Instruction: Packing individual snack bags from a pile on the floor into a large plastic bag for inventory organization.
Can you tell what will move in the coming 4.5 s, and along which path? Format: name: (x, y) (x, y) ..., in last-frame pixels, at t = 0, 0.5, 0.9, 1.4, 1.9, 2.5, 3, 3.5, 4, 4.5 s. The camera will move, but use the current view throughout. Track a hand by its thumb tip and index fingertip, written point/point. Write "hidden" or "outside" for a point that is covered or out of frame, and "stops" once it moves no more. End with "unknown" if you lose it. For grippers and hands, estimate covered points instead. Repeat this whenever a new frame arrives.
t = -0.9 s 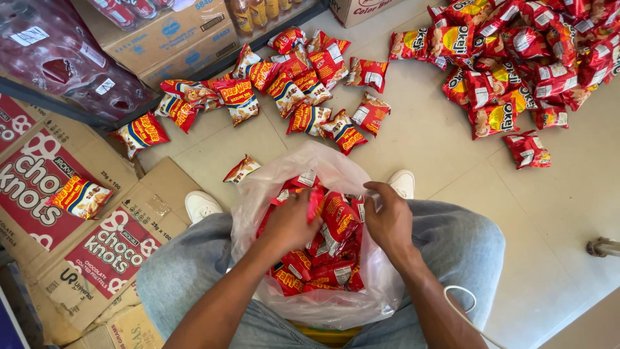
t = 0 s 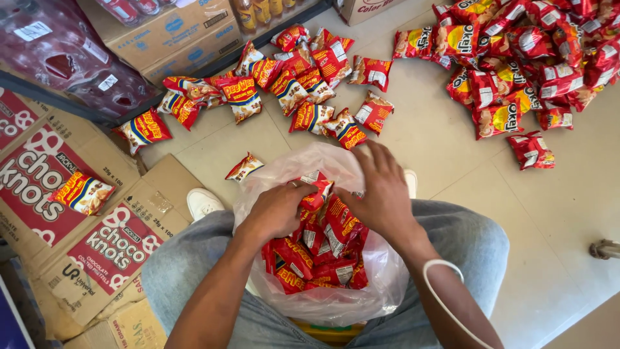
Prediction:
large translucent plastic bag of snacks: (320, 238) (330, 242) (322, 244) (321, 245) (324, 214) (324, 204) (323, 205) (325, 207) (322, 204) (328, 213)
small red snack packet: (314, 193) (328, 201) hidden hidden hidden hidden hidden hidden hidden hidden
left hand: (293, 216)/(313, 187) (302, 216)/(324, 195) (326, 203)/(336, 189) (329, 200)/(335, 181) (345, 237)/(349, 199) (329, 235)/(352, 206) (337, 241)/(344, 192) (340, 245)/(350, 203) (338, 223)/(338, 189) (263, 195)/(259, 194)
right hand: (338, 196)/(355, 151) (366, 172)/(365, 169) (355, 196)/(353, 189) (366, 201)/(363, 190) (389, 192)/(402, 176) (375, 198)/(383, 185) (374, 199)/(381, 188) (379, 201)/(380, 190) (399, 176)/(396, 179) (391, 193)/(380, 194)

